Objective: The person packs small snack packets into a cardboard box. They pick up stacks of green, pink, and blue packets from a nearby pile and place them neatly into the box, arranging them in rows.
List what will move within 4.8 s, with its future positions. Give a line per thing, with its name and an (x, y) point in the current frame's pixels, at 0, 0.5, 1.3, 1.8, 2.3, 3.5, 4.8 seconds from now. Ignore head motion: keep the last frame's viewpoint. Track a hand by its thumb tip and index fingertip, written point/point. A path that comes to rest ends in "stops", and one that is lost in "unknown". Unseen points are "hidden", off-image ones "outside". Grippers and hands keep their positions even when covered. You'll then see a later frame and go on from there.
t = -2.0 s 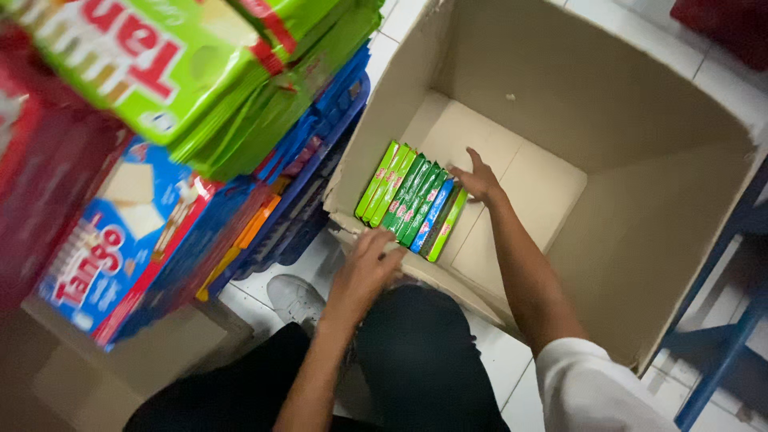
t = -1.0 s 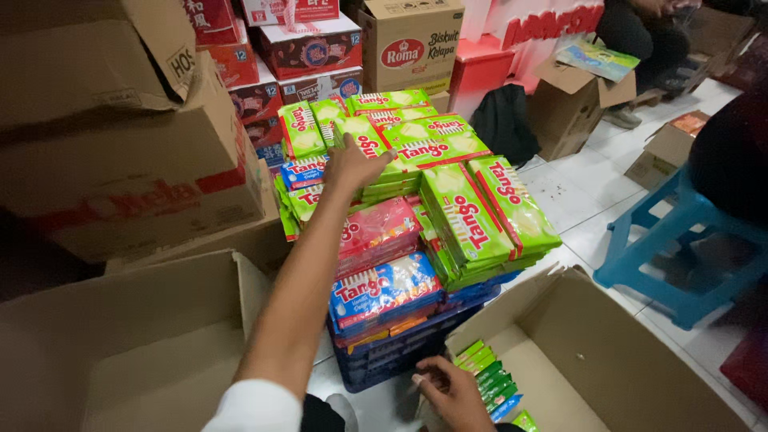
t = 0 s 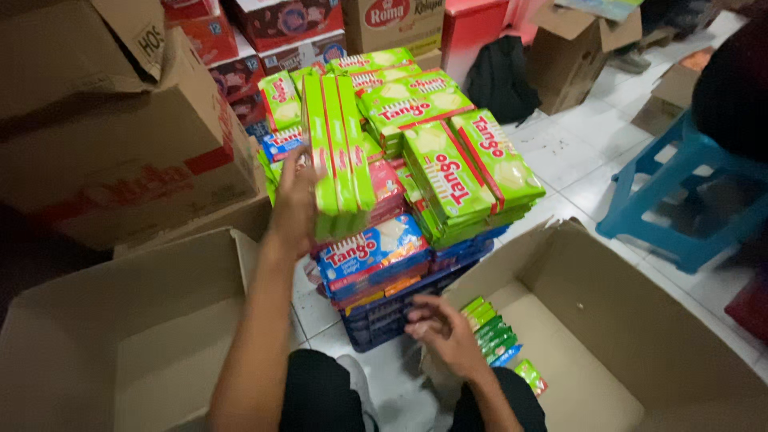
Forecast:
green Tango wafer packet: (530, 378) (530, 378) (530, 378) (530, 378) (519, 376) (508, 363) (505, 366)
stack of green Tango packets: (337, 154) (613, 320) (574, 395) (579, 399) (579, 399) (579, 399) (541, 399)
left hand: (322, 172)/(319, 150) (580, 386)/(563, 284) (493, 365)/(486, 365) stops
right hand: (417, 330)/(417, 301) (574, 339)/(603, 305) outside/(576, 417) (504, 404)/(518, 422) (494, 381)/(523, 404) (493, 370)/(500, 378) (511, 403)/(517, 369)

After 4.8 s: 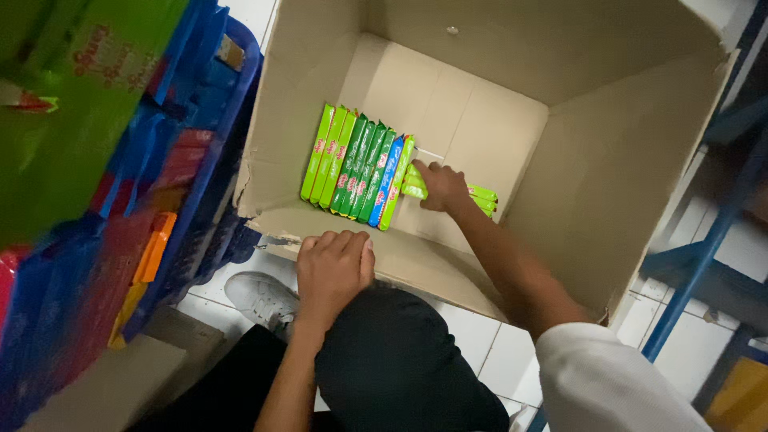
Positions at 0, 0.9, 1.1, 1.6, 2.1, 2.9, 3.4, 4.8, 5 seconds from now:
stack of green Tango packets: (449, 192) (433, 230) (443, 238) stops
stack of green Tango packets: hidden hidden outside outside outside outside outside (435, 203) (436, 201)
left hand: (370, 245)/(367, 240) (368, 242)/(362, 242) (365, 242)/(358, 243) (155, 293)/(161, 299) outside outside unknown
right hand: (424, 207)/(413, 164) (407, 219)/(414, 210) (421, 203)/(414, 191) (299, 235)/(290, 195) (263, 277)/(266, 259) (263, 276)/(266, 256) (322, 390)/(335, 161) (427, 214)/(428, 178) (427, 214)/(425, 169)

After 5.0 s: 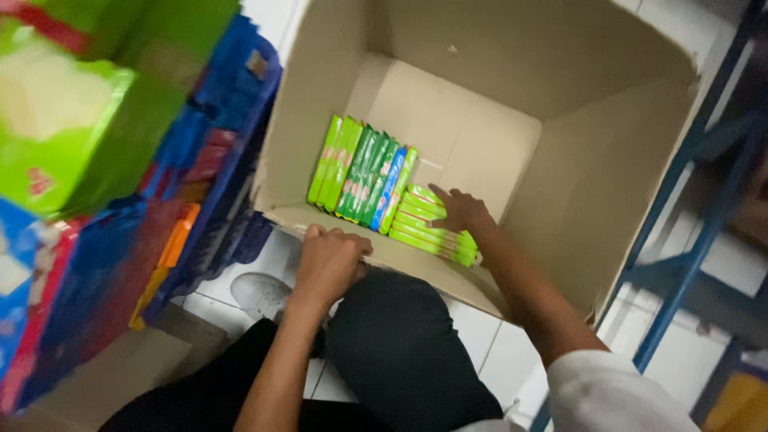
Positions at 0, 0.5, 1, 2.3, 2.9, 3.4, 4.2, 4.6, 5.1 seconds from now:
stack of green Tango packets: outside outside outside (424, 146) (483, 170) (445, 188) (455, 189) (453, 183) (453, 183)
left hand: (360, 261)/(368, 255) (363, 257)/(360, 247) (84, 132)/(57, 141) (551, 317)/(417, 92) (351, 257)/(365, 246) (356, 258)/(377, 251) (357, 257)/(378, 251) (357, 235)/(374, 233) (324, 239)/(327, 225)
right hand: (428, 225)/(427, 185) (394, 193)/(392, 142) (309, 265)/(321, 245) (541, 168)/(474, 83) (486, 188)/(500, 143) (459, 206)/(451, 172) (434, 201)/(447, 163) (406, 186)/(400, 153) (306, 175)/(305, 151)

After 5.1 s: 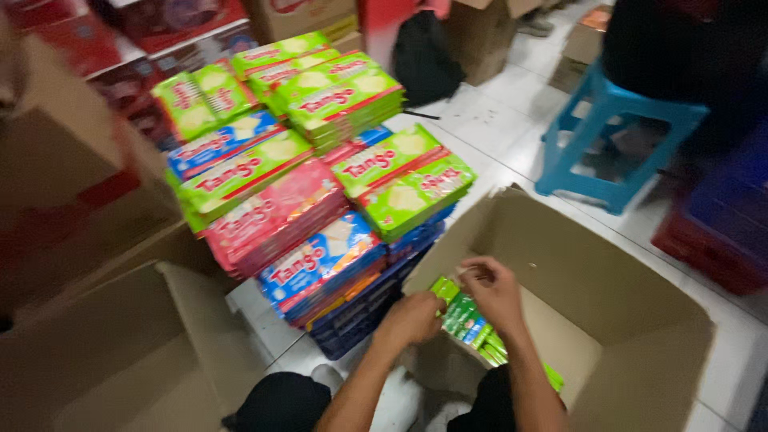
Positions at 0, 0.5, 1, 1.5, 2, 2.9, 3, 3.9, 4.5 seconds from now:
stack of pink Tango packets: (276, 216) (289, 205) (290, 209) (295, 196) (503, 256) (515, 297) (498, 290) (478, 287) (478, 292)
left hand: (441, 321)/(444, 315) (294, 240)/(269, 190) (301, 246)/(270, 186) (298, 234)/(253, 167) (495, 294)/(475, 228) (436, 353)/(444, 351) (437, 353)/(446, 350) (436, 354)/(443, 351) (437, 339)/(444, 340)
right hand: (464, 269)/(465, 259) (401, 297)/(399, 285) (393, 301)/(390, 290) (395, 294)/(392, 276) (503, 280)/(516, 252) (504, 306)/(516, 282) (491, 300)/(501, 275) (462, 276)/(476, 268) (488, 255)/(487, 233)

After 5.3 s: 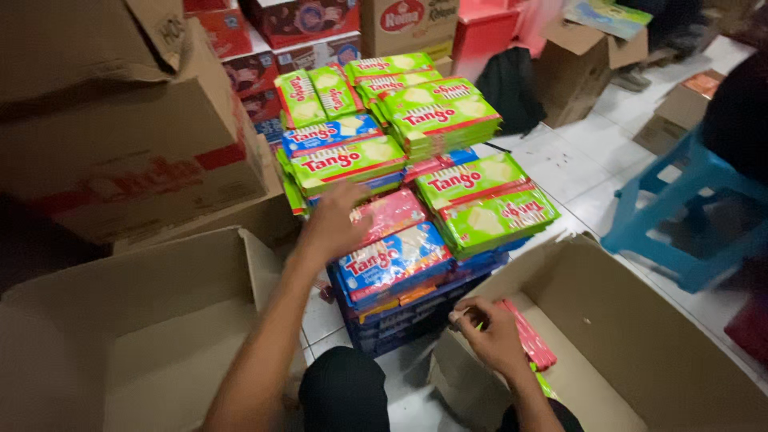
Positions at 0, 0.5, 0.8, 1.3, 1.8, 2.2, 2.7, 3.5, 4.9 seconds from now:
green Tango wafer packet: (348, 162) (350, 161) (348, 168) (468, 229) (602, 336) (577, 323) (522, 313) (524, 309) (534, 315)
blue Tango wafer packet: hidden hidden hidden (333, 169) (333, 169) (333, 169) (333, 169) (333, 169) (351, 173)
left hand: (372, 216)/(371, 193) (343, 194)/(346, 158) (336, 191)/(341, 174) (435, 261)/(434, 229) (538, 320)/(547, 291) (493, 341)/(482, 346) (492, 343)/(486, 346) (487, 345)/(480, 349) (341, 196)/(346, 170)
right hand: (454, 315)/(456, 314) (430, 303)/(434, 304) (429, 303)/(431, 304) (511, 268)/(480, 253) (635, 331)/(614, 321) (581, 334)/(593, 299) (531, 318)/(529, 313) (527, 311)/(532, 307) (458, 300)/(453, 296)

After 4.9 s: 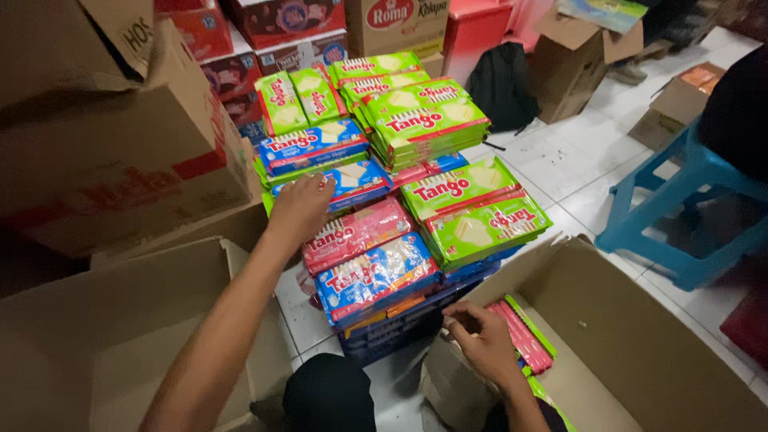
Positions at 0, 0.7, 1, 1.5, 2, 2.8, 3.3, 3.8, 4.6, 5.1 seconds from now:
blue Tango wafer packet: (336, 185) (468, 258) (583, 297) (585, 323) (536, 302) (540, 302) (538, 312) stops
blue Tango wafer packet: (311, 144) (311, 144) (311, 144) (311, 144) (311, 144) (311, 144) (311, 144) (311, 144) (330, 143) (325, 138)
left hand: (325, 211)/(329, 184) (456, 293)/(435, 249) (552, 350)/(565, 311) (498, 382)/(490, 365) (518, 402)/(495, 377) (514, 401)/(492, 374) (511, 398)/(488, 375) (474, 338)/(470, 331) (322, 170)/(315, 137) (326, 170)/(308, 142)
right hand: (447, 321)/(442, 316) (486, 311)/(499, 270) (572, 330)/(578, 290) (575, 342)/(579, 335) (540, 325)/(539, 316) (515, 308)/(534, 303) (505, 326)/(508, 321) (480, 321)/(472, 294) (383, 301)/(387, 289) (390, 298)/(392, 283)

